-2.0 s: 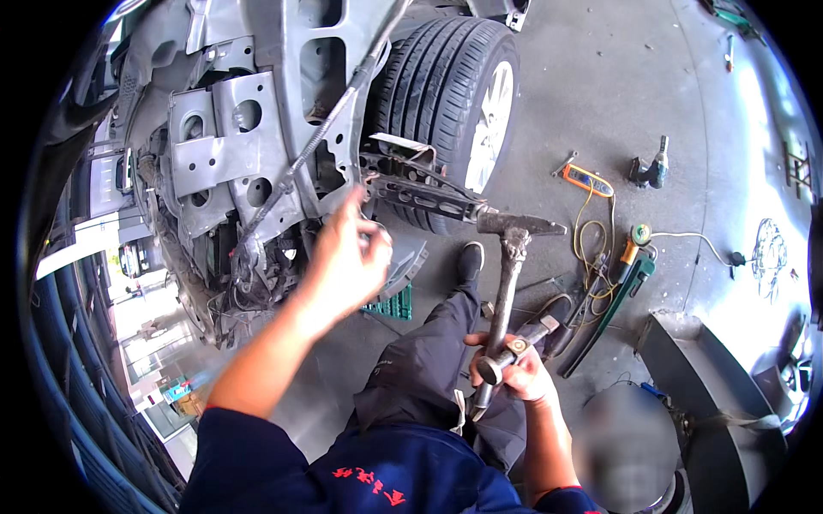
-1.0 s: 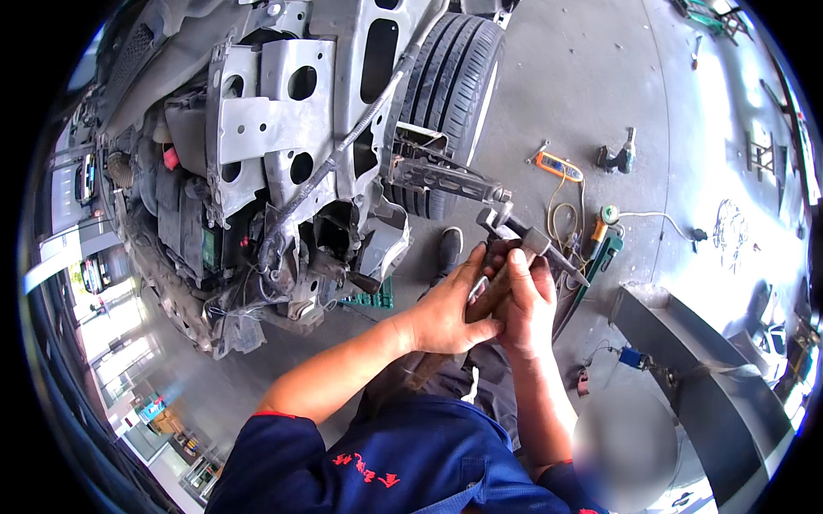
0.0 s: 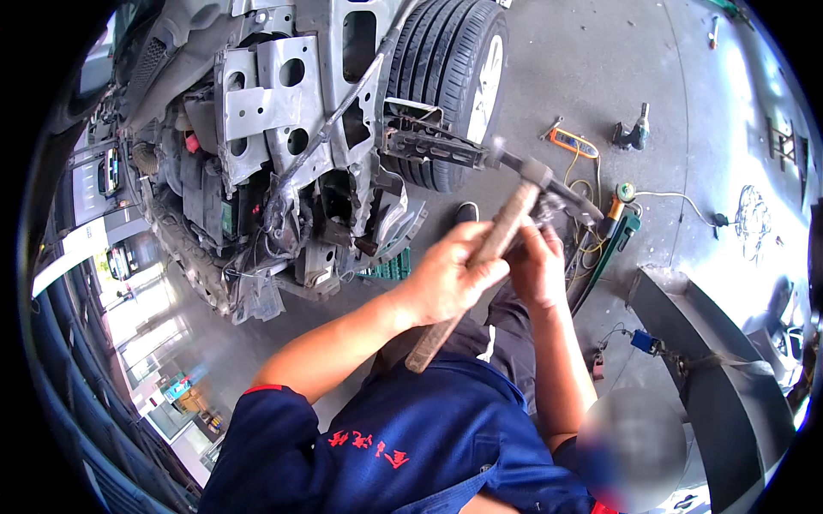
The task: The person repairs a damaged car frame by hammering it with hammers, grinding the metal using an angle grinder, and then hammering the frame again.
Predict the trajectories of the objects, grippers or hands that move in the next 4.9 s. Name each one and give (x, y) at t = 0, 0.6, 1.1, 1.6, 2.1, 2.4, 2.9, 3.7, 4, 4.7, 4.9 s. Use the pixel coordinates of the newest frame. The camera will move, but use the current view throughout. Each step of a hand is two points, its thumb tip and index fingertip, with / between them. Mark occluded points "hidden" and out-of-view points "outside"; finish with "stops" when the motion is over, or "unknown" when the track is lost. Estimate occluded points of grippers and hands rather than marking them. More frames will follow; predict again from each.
wooden-handled body hammer: (494, 249) (399, 217) (386, 212) (385, 204) (392, 201) (389, 205) (389, 206) (409, 227) (404, 216) (391, 211) (388, 209)
all-metal hammer: (543, 221) (549, 250) (569, 268) (530, 248) (512, 228) (599, 260) (539, 230) (478, 222) (558, 236) (604, 246) (587, 237)
left hand: (502, 266)/(504, 236) (406, 230)/(404, 226) (386, 228)/(390, 226) (389, 211)/(393, 216) (401, 199)/(403, 205) (396, 204)/(399, 211) (396, 210)/(400, 213) (413, 233)/(413, 231) (408, 230)/(405, 217) (392, 223)/(393, 213) (390, 218)/(391, 210)
right hand: (528, 221)/(517, 216) (545, 243)/(541, 226) (568, 256)/(555, 265) (531, 230)/(517, 242) (520, 206)/(505, 225) (624, 263)/(600, 247) (551, 214)/(530, 230) (483, 201)/(469, 226) (572, 223)/(550, 236) (625, 229)/(601, 238) (603, 225)/(576, 234)

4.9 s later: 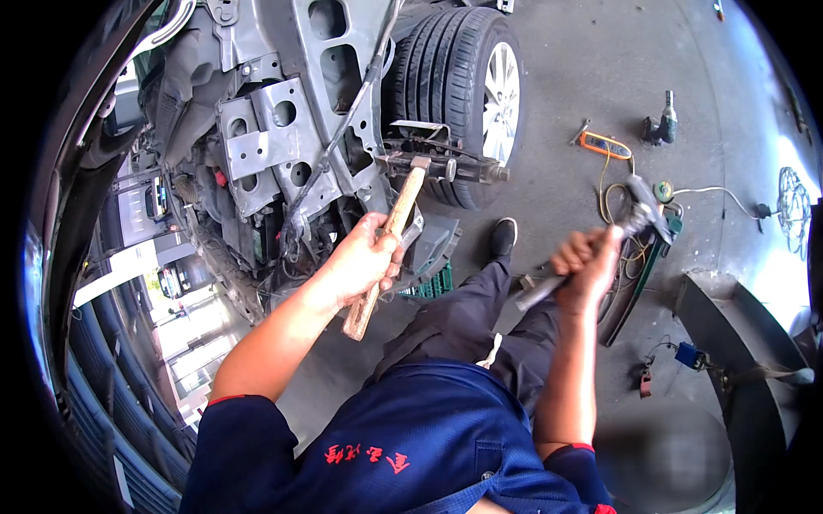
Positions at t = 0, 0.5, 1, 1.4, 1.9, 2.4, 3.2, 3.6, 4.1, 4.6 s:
wooden-handled body hammer: (395, 229) (392, 228) (431, 267) (389, 232) (390, 229) (394, 220) (411, 250) (390, 235) (385, 231) (403, 256)
all-metal hammer: (604, 244) (647, 278) (594, 282) (493, 243) (666, 299) (486, 231) (529, 262) (554, 257) (545, 257) (519, 275)
left hand: (396, 237)/(399, 229) (391, 238)/(395, 231) (426, 282)/(430, 260) (389, 243)/(390, 232) (391, 245)/(389, 232) (393, 224)/(395, 218) (413, 256)/(412, 249) (393, 248)/(389, 237) (391, 239)/(386, 232) (404, 264)/(400, 257)
right hand: (622, 229)/(593, 242) (685, 264)/(656, 264) (608, 264)/(584, 280) (500, 221)/(485, 249) (699, 291)/(674, 288) (495, 209)/(480, 237) (533, 241)/(519, 269) (565, 243)/(542, 265) (556, 239)/(534, 263) (524, 256)/(507, 281)

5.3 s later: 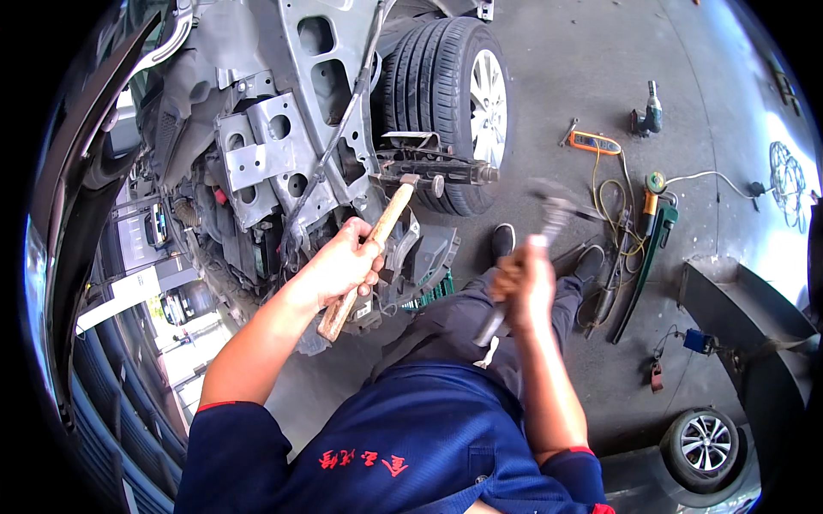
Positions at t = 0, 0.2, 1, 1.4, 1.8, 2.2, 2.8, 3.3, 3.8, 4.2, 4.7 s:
wooden-handled body hammer: (375, 240) (375, 240) (375, 235) (372, 236) (386, 245) (378, 237) (378, 237) (401, 250) (382, 239) (386, 238) (382, 247)
all-metal hammer: (534, 254) (636, 290) (468, 248) (661, 285) (525, 268) (482, 251) (645, 277) (580, 276) (470, 254) (551, 272) (567, 280)
left hand: (379, 243)/(378, 241) (377, 243)/(375, 242) (380, 239)/(373, 237) (373, 241)/(369, 240) (388, 250)/(383, 249) (381, 240)/(378, 240) (380, 241)/(377, 241) (406, 257)/(403, 254) (386, 246)/(383, 247) (388, 244)/(386, 245) (387, 255)/(381, 254)
right hand: (537, 239)/(521, 265) (666, 290)/(635, 278) (469, 234)/(457, 263) (691, 280)/(663, 279) (526, 253)/(509, 279) (483, 230)/(474, 259) (675, 282)/(639, 271) (589, 257)/(573, 275) (469, 233)/(465, 262) (560, 254)/(535, 268) (572, 259)/(559, 280)

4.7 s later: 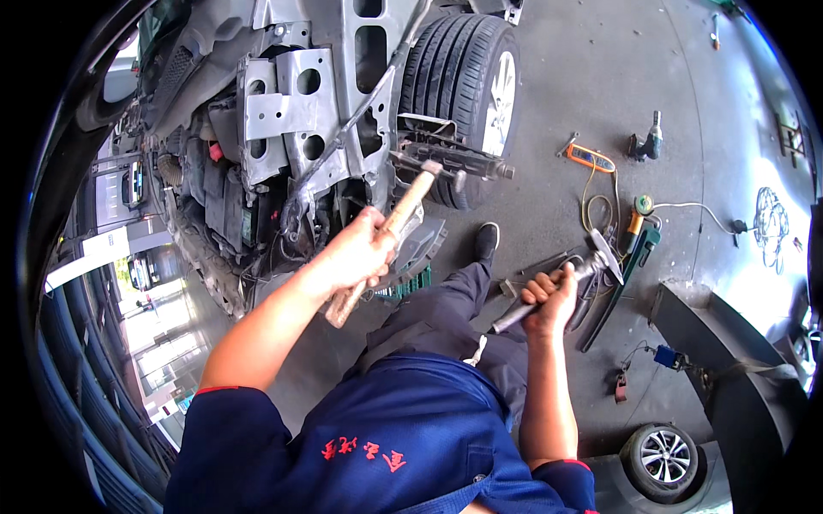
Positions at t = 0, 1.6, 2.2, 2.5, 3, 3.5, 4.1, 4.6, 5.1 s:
wooden-handled body hammer: (392, 226) (400, 399) (404, 357) (406, 357) (385, 368) (376, 337) (351, 344) (367, 365) (356, 394)
all-metal hammer: (566, 283) (646, 352) (636, 295) (636, 329) (622, 343) (606, 357) (587, 380) (571, 396) (563, 416)
left hand: (397, 235)/(389, 234) (412, 402)/(408, 409) (415, 367)/(411, 368) (416, 363)/(412, 369) (393, 377)/(389, 383) (382, 347)/(377, 345) (356, 350)/(349, 355) (373, 370)/(367, 369) (360, 403)/(352, 396)
right hand: (573, 263)/(558, 281) (633, 370)/(631, 375) (632, 305)/(637, 316) (628, 341)/(628, 347) (615, 378)/(614, 385) (597, 365)/(601, 379) (543, 423)/(547, 433) (562, 405)/(564, 415) (552, 418)/(552, 425)

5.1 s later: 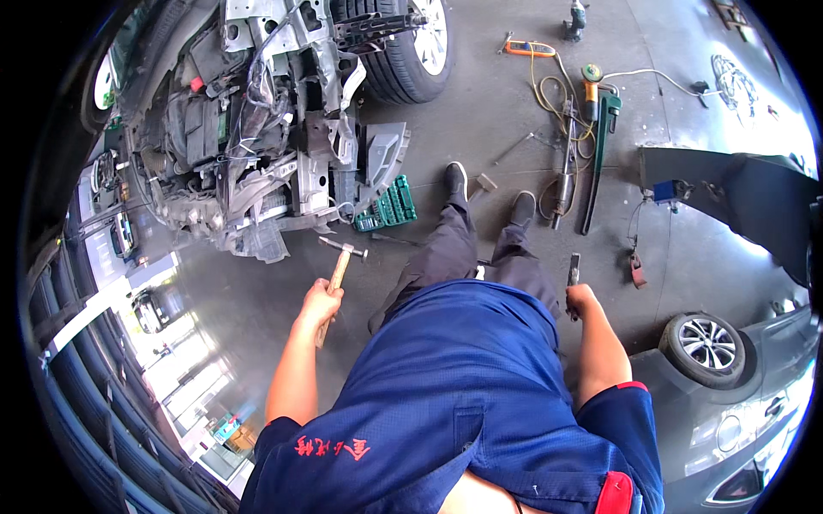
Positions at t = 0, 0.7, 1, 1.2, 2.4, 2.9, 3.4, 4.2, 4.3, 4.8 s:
wooden-handled body hammer: (334, 284) (344, 254) (346, 257) (343, 263) (358, 179) (477, 149) (497, 139) (491, 142) (498, 144) (499, 141)
all-metal hammer: (574, 285) (576, 255) (581, 264) (584, 269) (553, 241) (565, 207) (570, 203) (575, 194) stops
steel slide hammer puller: (567, 164) (567, 164) (567, 164) (567, 164) (567, 164) (567, 164) (567, 164) (549, 157) (546, 156) (554, 169)
left hand: (340, 291)/(332, 290) (355, 260)/(341, 252) (354, 262)/(344, 257) (350, 266)/(342, 266) (365, 191)/(359, 190) (470, 161)/(462, 163) (497, 149)/(484, 152) (489, 165)/(478, 164) (496, 172)/(486, 170) (486, 189)/(483, 192)
right hand: (563, 291)/(566, 299) (571, 262)/(572, 276) (574, 275)/(577, 287) (576, 280)/(578, 290) (551, 250)/(549, 263) (564, 206)/(566, 211) (563, 207)/(570, 212) (544, 135)/(550, 131) (541, 138)/(544, 135) (578, 115)/(594, 115)

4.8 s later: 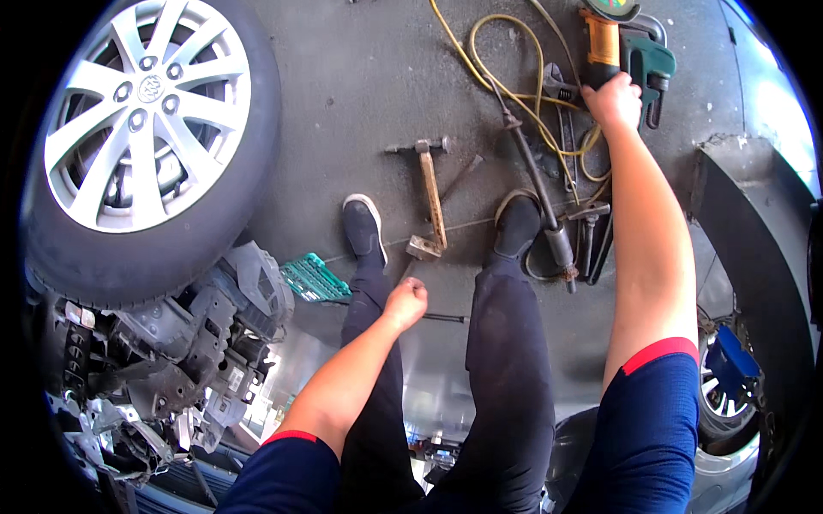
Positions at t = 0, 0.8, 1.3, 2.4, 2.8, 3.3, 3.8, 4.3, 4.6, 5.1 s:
orange angle grinder: (603, 45) hidden hidden outside outside outside outside outside outside outside
left hand: (423, 288)/(422, 286) (433, 510)/(443, 486) outside (275, 479)/(267, 459) (268, 484)/(260, 468) (249, 477)/(234, 462) (225, 489)/(218, 478) (214, 495)/(213, 485) stops
right hand: (586, 89)/(622, 85) outside/(458, 512) outside (219, 466)/(220, 456) (213, 466)/(216, 456) (203, 465)/(210, 449) (183, 465)/(191, 446) (173, 456)/(183, 438) (174, 450)/(188, 433) (173, 451)/(189, 435)

